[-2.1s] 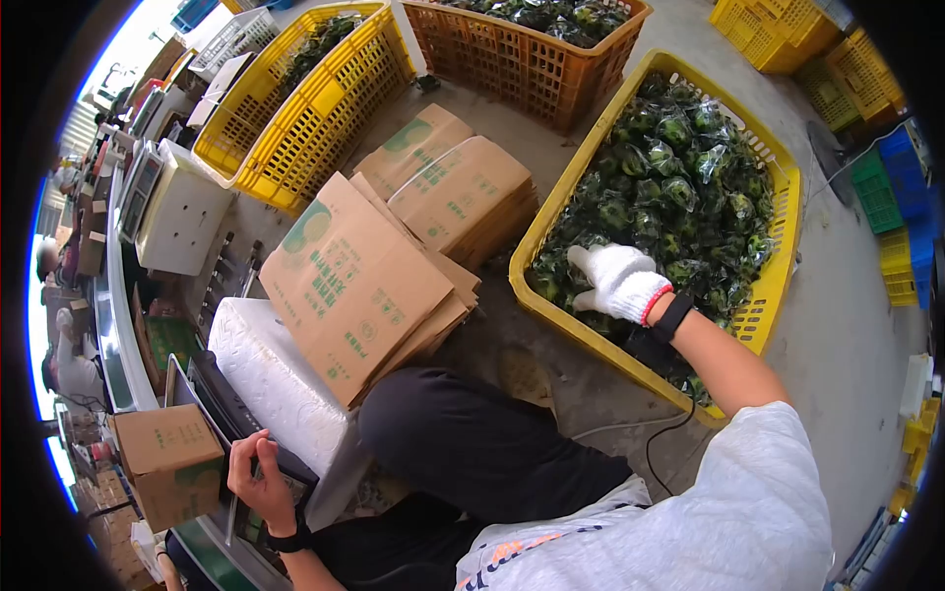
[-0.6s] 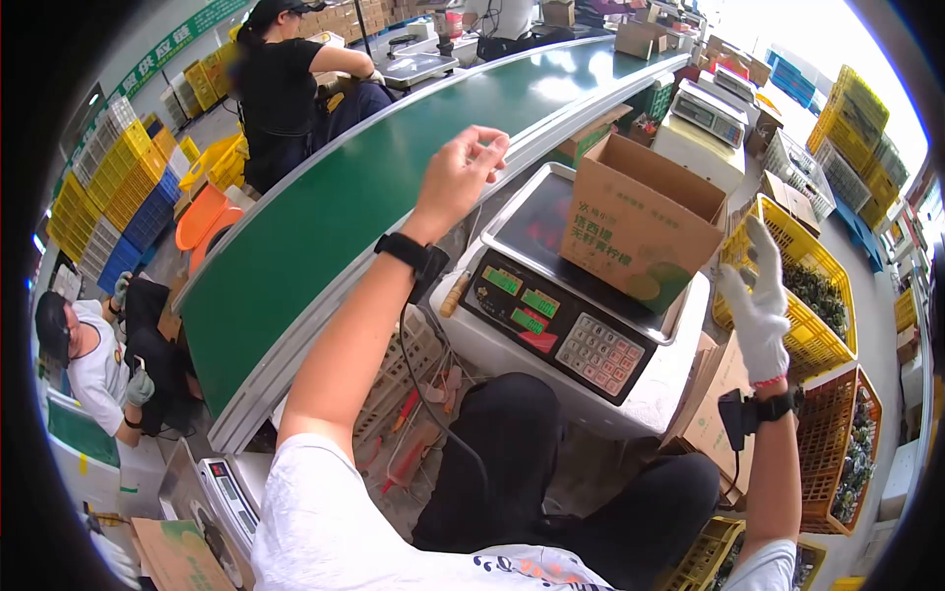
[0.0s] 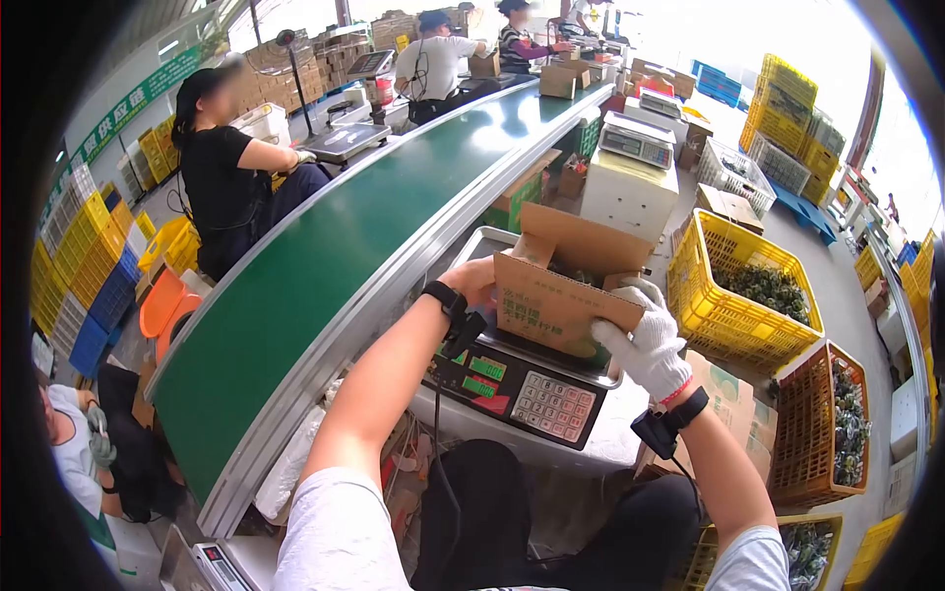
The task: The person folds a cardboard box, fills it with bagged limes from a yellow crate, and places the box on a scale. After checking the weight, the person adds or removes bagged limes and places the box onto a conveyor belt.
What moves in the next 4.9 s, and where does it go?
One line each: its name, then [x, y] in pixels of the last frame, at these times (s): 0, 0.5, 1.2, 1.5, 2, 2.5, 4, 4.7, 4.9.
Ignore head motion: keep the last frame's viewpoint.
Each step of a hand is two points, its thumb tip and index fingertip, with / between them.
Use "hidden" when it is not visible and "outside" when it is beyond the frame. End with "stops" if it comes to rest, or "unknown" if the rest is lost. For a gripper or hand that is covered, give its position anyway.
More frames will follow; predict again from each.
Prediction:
brown cardboard lime box: [569, 288] [567, 300] [290, 243] [288, 263] [281, 282] [281, 282] [281, 282] hidden hidden
brown cardboard lime box: [723, 414] [723, 414] [723, 414] [723, 414] [707, 424] [713, 420] [750, 457] [743, 463] [749, 475]
bagged green limes: [573, 275] [575, 296] [284, 235] hidden hidden hidden hidden hidden hidden
left hand: [527, 257]/[535, 275] [532, 275]/[527, 267] [288, 252]/[279, 275] [267, 255]/[273, 307] [400, 276]/[409, 268] [688, 434]/[670, 410] [746, 476]/[749, 441] [744, 452]/[768, 404] [746, 455]/[763, 432]
right hand: [600, 329]/[609, 311] [611, 350]/[611, 332] [744, 458]/[770, 435] [724, 469]/[749, 453] [721, 466]/[750, 456] [733, 461]/[760, 452] [790, 420]/[785, 415] [772, 482]/[782, 453] [781, 511]/[784, 477]

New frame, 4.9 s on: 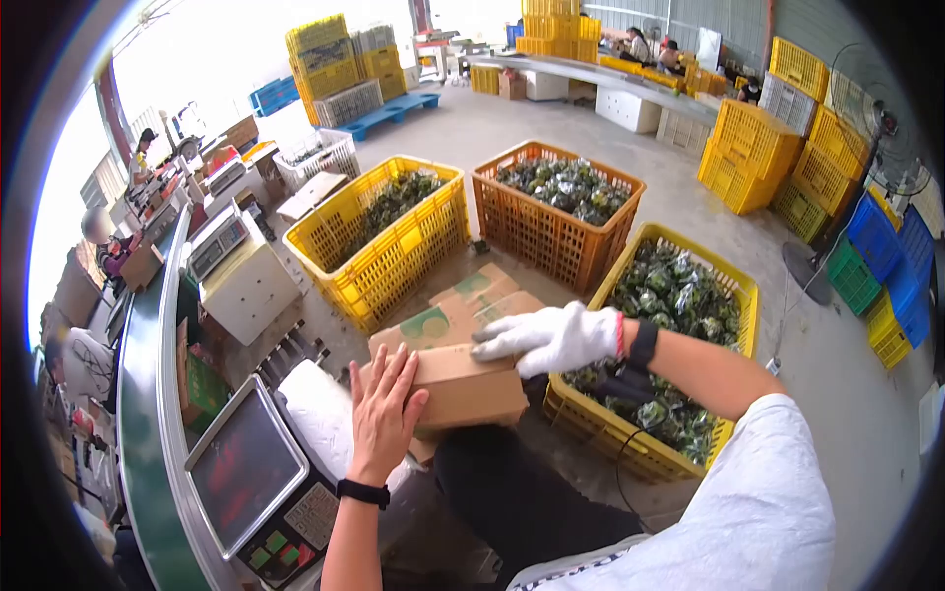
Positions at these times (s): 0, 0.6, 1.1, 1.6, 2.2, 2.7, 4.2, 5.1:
brown cardboard lime box: [461, 384] [502, 327] [645, 356] [636, 348] [586, 312] [567, 311] [338, 362] [216, 464]
handful of bagged limes: hidden [671, 422] [668, 410] [646, 383] [606, 337] [572, 335] hidden hidden
left hand: [423, 392]/[415, 357] [492, 370]/[471, 295] [643, 353]/[615, 313] [628, 338]/[589, 325] [530, 322]/[560, 337] [502, 333]/[539, 334] [324, 440]/[365, 399] [252, 469]/[300, 442]
right hand: [524, 367]/[481, 352] [677, 407]/[704, 399] [671, 410]/[675, 405] [675, 378]/[662, 381] [692, 315]/[691, 303] [627, 391]/[651, 339] [315, 426]/[307, 366] [200, 473]/[188, 452]

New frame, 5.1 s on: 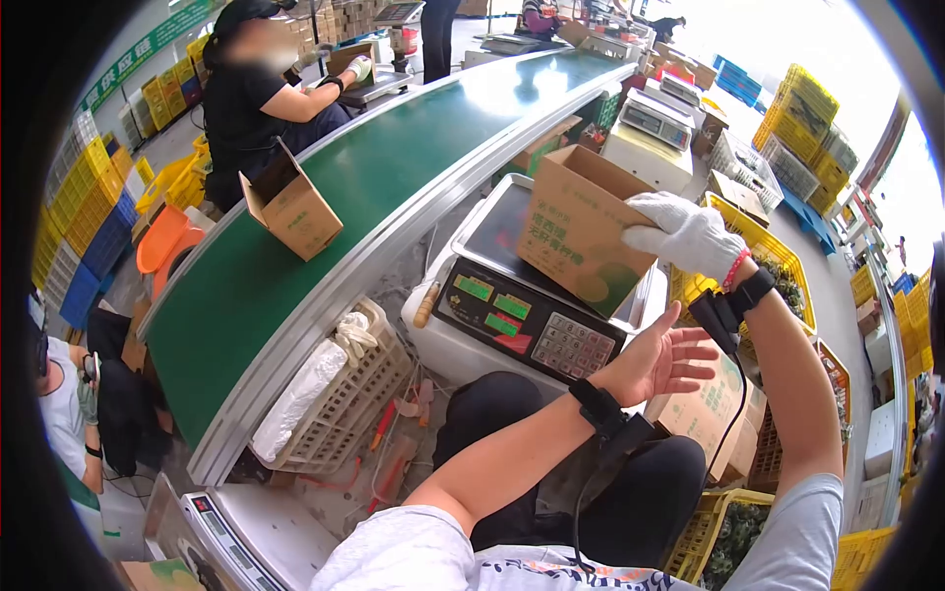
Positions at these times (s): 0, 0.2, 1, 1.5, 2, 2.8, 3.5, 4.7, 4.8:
bagged green limes: hidden hidden hidden hidden hidden [721, 550] [801, 350] hidden hidden
left hand: [675, 299]/[706, 337] [661, 295]/[683, 318] [674, 315]/[688, 334] [660, 304]/[680, 322] [658, 299]/[682, 319] [680, 315]/[698, 333] [686, 332]/[699, 354] [678, 308]/[697, 337] [675, 306]/[694, 333]
right hand: [634, 234]/[631, 208] [643, 216]/[637, 182] [630, 254]/[627, 215] [640, 233]/[634, 186] [716, 254]/[727, 215] [709, 551]/[731, 555] [815, 351]/[805, 330] [701, 195]/[701, 182] [691, 195]/[692, 180]

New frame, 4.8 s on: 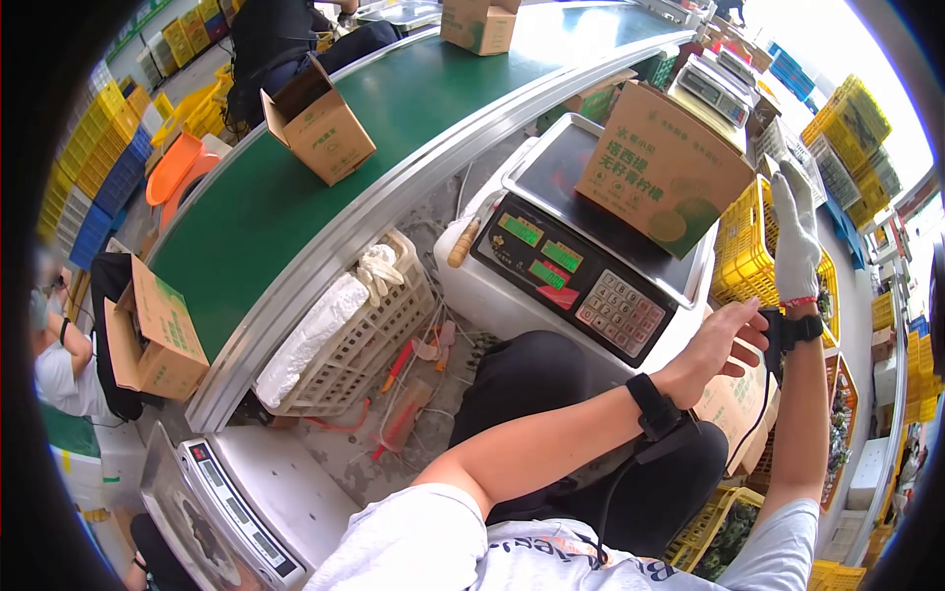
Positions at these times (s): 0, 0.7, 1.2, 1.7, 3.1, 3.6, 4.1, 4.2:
brown cardboard lime box: [663, 170] [653, 182] [653, 184] [655, 188] [191, 249] [241, 184] [260, 184] [257, 185]
bagged green limes: hidden [655, 152] [678, 170] [672, 175] hidden hidden hidden hidden
left hand: [751, 296]/[761, 328] [604, 119]/[623, 137] [620, 157]/[606, 162] [609, 140]/[604, 141] [175, 295]/[201, 289] [228, 198]/[240, 241] [241, 177]/[249, 203] [234, 184]/[243, 209]
right hand: [781, 180]/[779, 164] [694, 237]/[698, 209] [733, 179]/[692, 166] [698, 189]/[680, 173] [774, 374]/[772, 363] [767, 378]/[764, 368] [762, 396]/[779, 390] [759, 404]/[778, 405]

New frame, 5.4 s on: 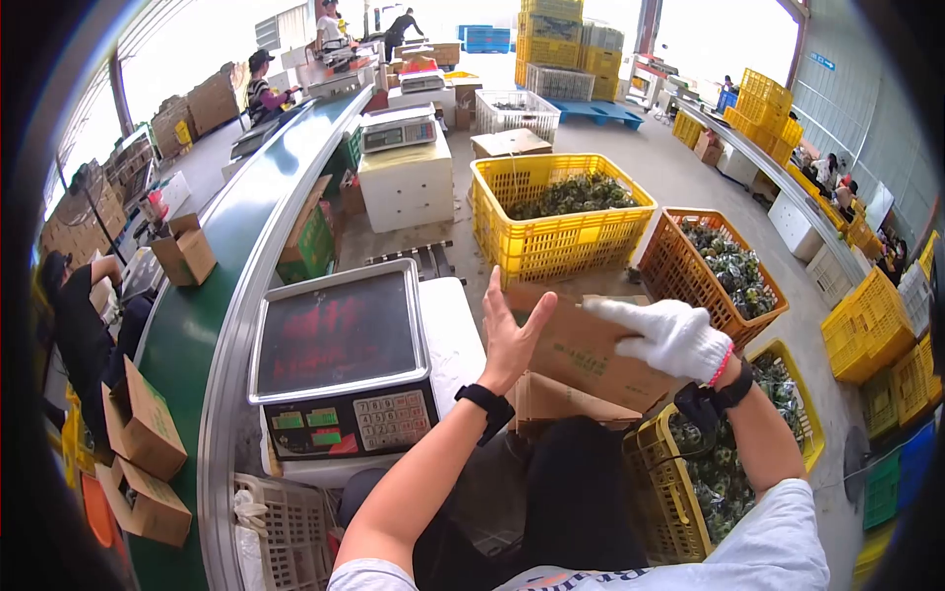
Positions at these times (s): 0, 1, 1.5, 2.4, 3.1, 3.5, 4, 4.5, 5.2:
brown cardboard lime box: [591, 347] [591, 362] [606, 358] [690, 335] [733, 435] [720, 435] [716, 435] [717, 437] [718, 373]
bagged green limes: hidden hidden hidden hidden hidden hidden hidden [751, 387] [776, 313]
left hand: [551, 298]/[492, 270] [579, 369]/[560, 330] [583, 370]/[569, 333] [680, 338]/[671, 275] [741, 432]/[699, 431] [723, 441]/[680, 450] [725, 439]/[682, 449] [721, 443]/[678, 450] [674, 405]/[694, 411]
right hand: [623, 350]/[595, 300] [591, 293]/[609, 291] [632, 349]/[629, 311] [776, 460]/[789, 464] [775, 398]/[782, 393] [766, 405]/[762, 402] [774, 393]/[755, 401] [746, 399]/[751, 381] [775, 391]/[758, 320]

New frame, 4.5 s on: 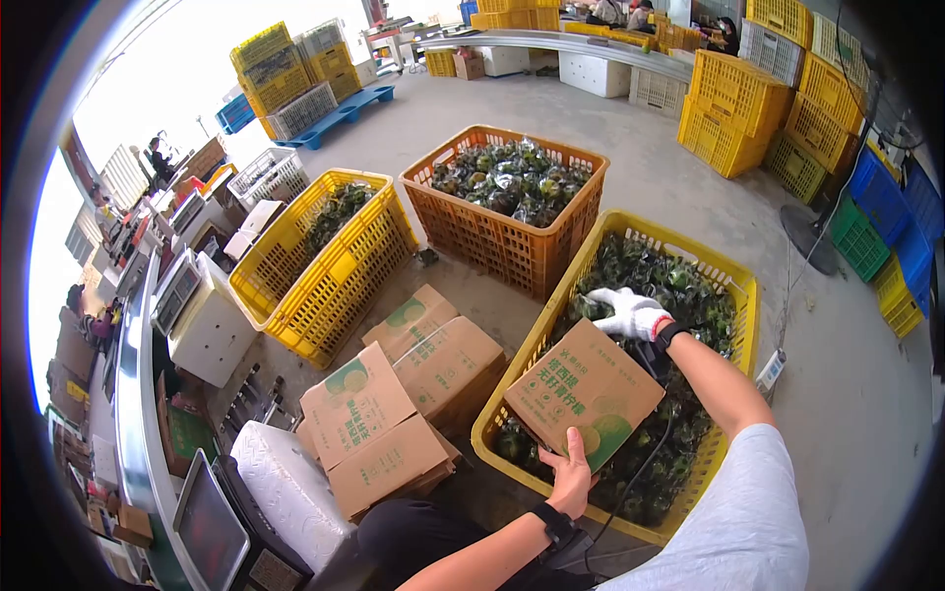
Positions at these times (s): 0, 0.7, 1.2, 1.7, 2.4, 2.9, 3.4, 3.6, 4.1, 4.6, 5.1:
brown cardboard lime box: [585, 396] [418, 429] [183, 521] [191, 536] [189, 536] [181, 543] stops
bagged green limes: [594, 307] [280, 426] [131, 560] [156, 566] hidden hidden hidden hidden hidden hidden hidden
bagged green lime: hidden hidden hidden hidden hidden hidden [586, 355] [587, 389] [219, 456] [177, 516] [158, 552]
left hand: [574, 426]/[542, 443] [390, 500]/[455, 463] [208, 561]/[204, 528] [172, 588]/[174, 569] [153, 555]/[183, 571] [157, 555]/[149, 544] [298, 570]/[291, 567] [288, 566]/[284, 563] [283, 564]/[280, 563] [279, 562]/[275, 563] [264, 560]/[264, 559]
right hand: [591, 332]/[594, 296] [355, 558]/[307, 423] [156, 574]/[144, 563] [176, 571]/[163, 555] [178, 586]/[174, 555] [286, 446]/[277, 420] [575, 363]/[588, 341] [559, 411]/[570, 379] [229, 463]/[225, 453] [164, 511]/[165, 504] [146, 539]/[143, 532]

